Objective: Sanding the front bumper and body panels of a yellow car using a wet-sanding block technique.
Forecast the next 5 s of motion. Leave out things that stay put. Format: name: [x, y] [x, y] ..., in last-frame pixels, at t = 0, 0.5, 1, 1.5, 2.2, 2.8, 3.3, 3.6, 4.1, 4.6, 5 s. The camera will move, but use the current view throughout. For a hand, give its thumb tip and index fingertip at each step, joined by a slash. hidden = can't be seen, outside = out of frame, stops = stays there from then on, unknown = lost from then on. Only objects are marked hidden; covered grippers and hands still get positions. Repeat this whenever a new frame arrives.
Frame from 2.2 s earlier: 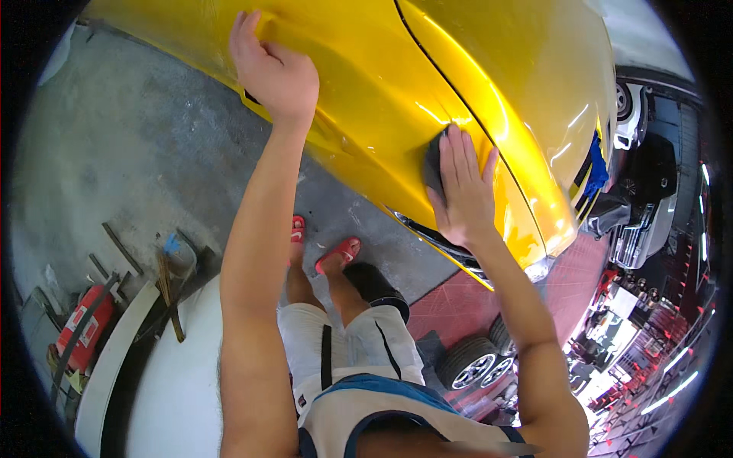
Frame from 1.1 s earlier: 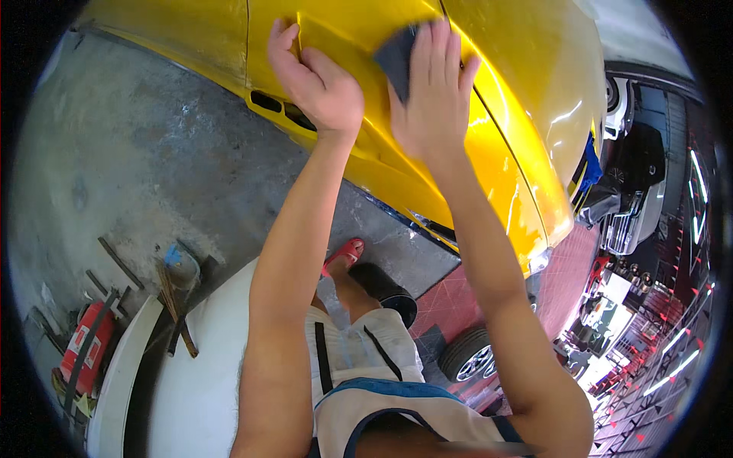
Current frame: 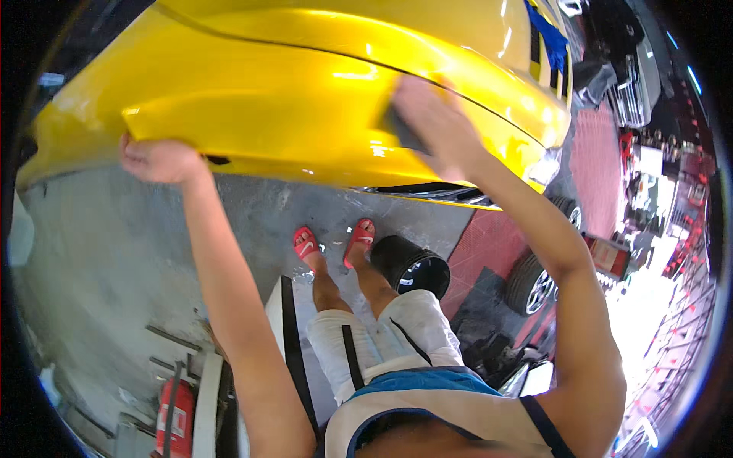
dark gray folded sandpaper sheet: [404, 123] [456, 147] [517, 249] [478, 255] [434, 260] [491, 147] [498, 147] [502, 141] [506, 138] [492, 140] [449, 146]
left hand: [126, 149]/[128, 132] [113, 154]/[111, 145] [305, 120]/[282, 82] [456, 283]/[456, 278] [456, 251]/[461, 248] [474, 126]/[482, 119] [471, 124]/[472, 118] [467, 123]/[468, 117] [466, 123]/[469, 118] [472, 121]/[476, 115] [487, 111]/[491, 94]
right hand: [413, 144]/[391, 90] [462, 167]/[451, 121] [510, 249]/[516, 225] [392, 276]/[387, 276] [438, 267]/[434, 256] [483, 160]/[501, 161] [480, 156]/[508, 164] [488, 150]/[510, 159] [495, 145]/[511, 155] [477, 152]/[504, 156] [447, 166]/[476, 146]

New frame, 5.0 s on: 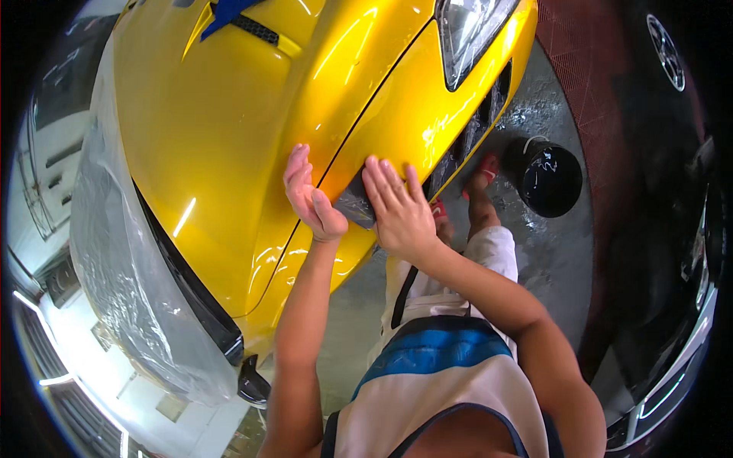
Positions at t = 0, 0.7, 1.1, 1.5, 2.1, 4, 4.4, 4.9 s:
dark gray folded sandpaper sheet: [360, 200] [416, 159] [442, 126] [416, 164] [482, 72] [353, 241] [473, 89] [459, 192]
left hand: [318, 189]/[306, 162] [276, 286]/[268, 280] [284, 274]/[276, 270] [285, 268]/[277, 269] [285, 267]/[279, 268] [298, 286]/[289, 281] [354, 301]/[347, 294] [433, 203]/[471, 189]
right hand: [385, 198]/[379, 155] [433, 148]/[385, 134] [465, 114]/[406, 115] [444, 136]/[387, 142] [490, 54]/[442, 65] [377, 202]/[335, 223] [472, 116]/[445, 84] [472, 198]/[462, 197]

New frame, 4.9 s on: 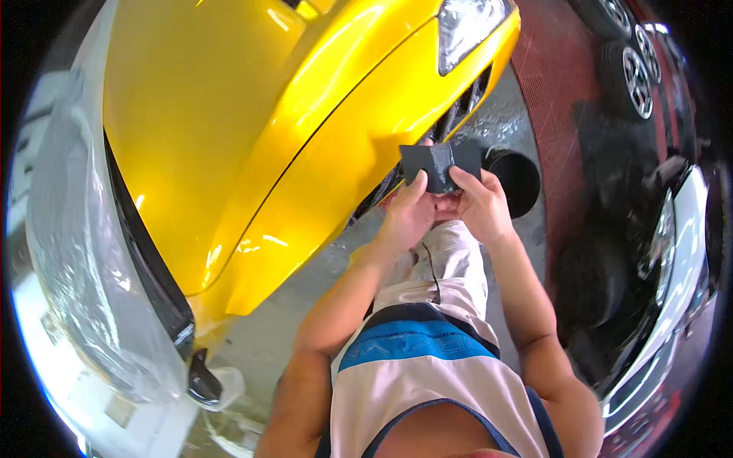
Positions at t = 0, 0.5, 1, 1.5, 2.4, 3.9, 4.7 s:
dark gray folded sandpaper sheet: [441, 165] [359, 148] [407, 109] [403, 115] [374, 138] [418, 62] [356, 159]
left hand: [417, 172]/[450, 166] [366, 141]/[347, 105] [400, 120]/[408, 79] [400, 122]/[398, 84] [357, 147]/[361, 100] [420, 71]/[421, 45] [346, 177]/[342, 130]
right hand: [453, 170]/[443, 170] [443, 82]/[434, 83] [469, 43]/[475, 37] [469, 51]/[475, 44] [476, 36]/[479, 33] [470, 36]/[474, 33] [481, 41]/[482, 38]

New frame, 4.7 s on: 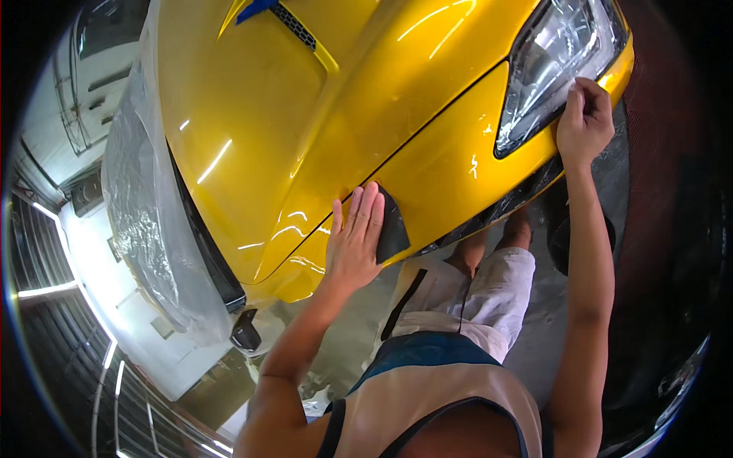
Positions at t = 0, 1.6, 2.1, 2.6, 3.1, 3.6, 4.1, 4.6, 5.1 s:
dark gray folded sandpaper sheet: [388, 224] [467, 261] [570, 233] [538, 230] [474, 250] [492, 182] [543, 247] [444, 186] [451, 166]
left hand: [377, 237]/[376, 194] [483, 264]/[482, 221] [526, 261]/[522, 270] [512, 241]/[512, 242] [438, 206]/[429, 177] [500, 128]/[498, 81] [527, 102]/[512, 56] [308, 269]/[284, 264] [311, 267]/[295, 272]
right hand: [575, 86]/[577, 81] [569, 184]/[559, 162] [571, 229]/[574, 223] [541, 229]/[536, 222] [475, 267]/[469, 234] [480, 208]/[469, 212] [541, 245]/[531, 220] [465, 196]/[438, 145] [467, 177]/[426, 143]

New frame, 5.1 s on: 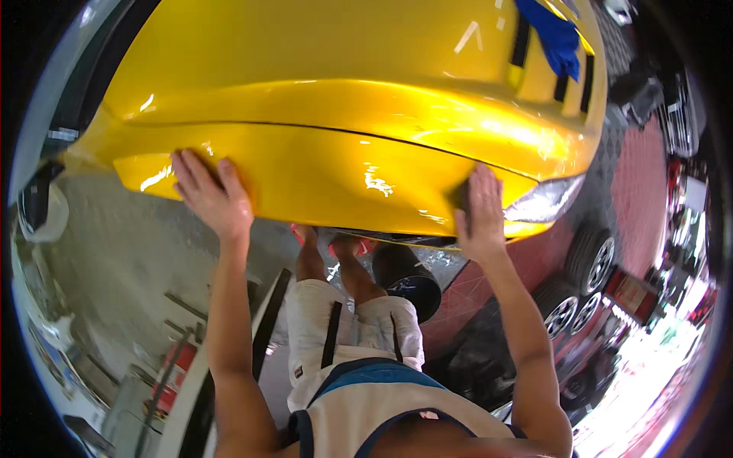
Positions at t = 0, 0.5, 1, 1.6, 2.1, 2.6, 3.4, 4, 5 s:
dark gray folded sandpaper sheet: [464, 198] [263, 166] [213, 153] [150, 136] [148, 137] [163, 139] [152, 122] [144, 125] [138, 146]
left hand: [224, 161]/[188, 150] [210, 188]/[190, 172] [156, 177]/[151, 168] [159, 177]/[155, 168] [162, 181]/[156, 171] [160, 178]/[156, 168] [180, 270]/[180, 268] [147, 252]/[155, 253] [159, 299]/[166, 299]
right hand: [458, 211]/[474, 174] [285, 179]/[233, 134] [225, 169]/[193, 120] [151, 152]/[146, 99] [147, 160]/[145, 105] [164, 156]/[158, 105] [149, 140]/[152, 94] [142, 142]/[148, 95] [137, 160]/[141, 115]

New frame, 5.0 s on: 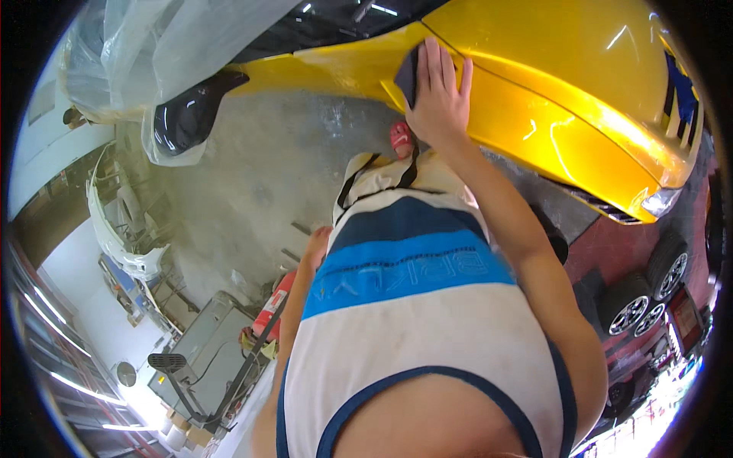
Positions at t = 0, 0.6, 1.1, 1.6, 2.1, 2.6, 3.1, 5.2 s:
dark gray folded sandpaper sheet: [409, 76] [429, 92] [440, 93] [393, 63] [415, 77] [408, 68] [466, 101] [508, 113]
right hand: [401, 88]/[422, 49] [434, 98]/[435, 59] [444, 104]/[446, 65] [413, 83]/[411, 42] [413, 77]/[417, 39] [410, 78]/[413, 39] [470, 107]/[464, 69] [515, 115]/[498, 89]

